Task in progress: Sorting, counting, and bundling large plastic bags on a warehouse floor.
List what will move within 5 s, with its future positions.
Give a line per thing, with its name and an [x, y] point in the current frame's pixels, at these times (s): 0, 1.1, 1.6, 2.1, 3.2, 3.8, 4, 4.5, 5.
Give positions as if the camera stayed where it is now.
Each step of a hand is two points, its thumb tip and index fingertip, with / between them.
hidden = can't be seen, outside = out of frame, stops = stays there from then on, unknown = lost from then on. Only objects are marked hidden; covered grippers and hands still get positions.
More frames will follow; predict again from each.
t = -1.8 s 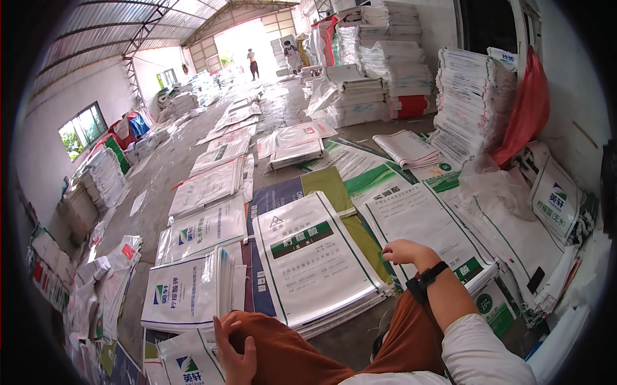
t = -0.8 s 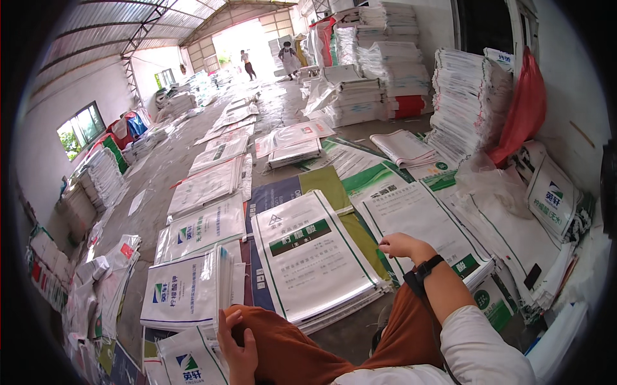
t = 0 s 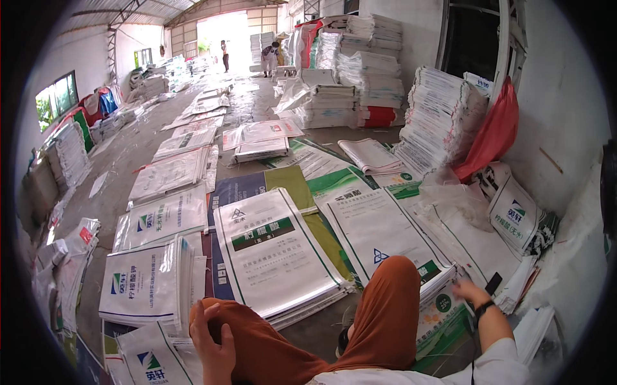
left hand: [221, 335]/[193, 308] [224, 331]/[207, 304] [226, 329]/[210, 305] [216, 334]/[204, 312] [268, 266]/[276, 271] [205, 326]/[207, 318] [202, 375]/[193, 365] outside [164, 334]/[146, 319]
right hand: [445, 290]/[447, 291] [456, 288]/[455, 290] [390, 243]/[385, 236] [384, 249]/[379, 247] outside [466, 231]/[465, 222] [377, 199]/[370, 188] [322, 85]/[320, 79] [313, 236]/[307, 236]

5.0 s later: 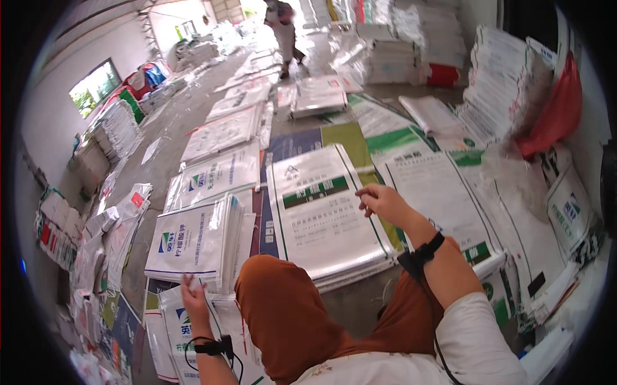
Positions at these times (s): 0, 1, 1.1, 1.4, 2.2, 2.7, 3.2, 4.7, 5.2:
white woven bag with green label: [323, 210] [323, 210] [323, 210] [323, 210] [323, 210] [323, 210] [323, 210] [329, 214] [276, 210]
left hand: [200, 288]/[186, 274] [194, 198]/[197, 185] [204, 206]/[206, 190] [226, 218]/[225, 211] [240, 257]/[254, 253] [226, 284]/[228, 267] [286, 223]/[286, 213] [302, 194]/[302, 195] [270, 209]/[262, 189]
right hand: [366, 199]/[359, 198] [362, 224]/[362, 219] [363, 224]/[363, 218] [365, 223]/[363, 216] [363, 222]/[361, 213] [355, 220]/[353, 212] [366, 219]/[364, 214] [363, 235]/[364, 238] [352, 241]/[351, 236]

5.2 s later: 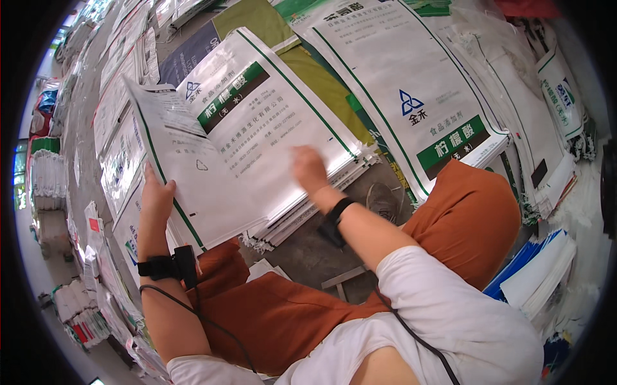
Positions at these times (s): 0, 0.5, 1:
white woven bag with green label: [188, 164] [183, 173] [160, 151]
white woven bag with green label: [268, 125] [261, 130] [207, 159]
left hand: [170, 187]/[149, 165] [164, 190]/[144, 160] [185, 189]/[180, 195]
right hand: [295, 164]/[291, 156] [352, 157]/[355, 152] [219, 230]/[220, 225]

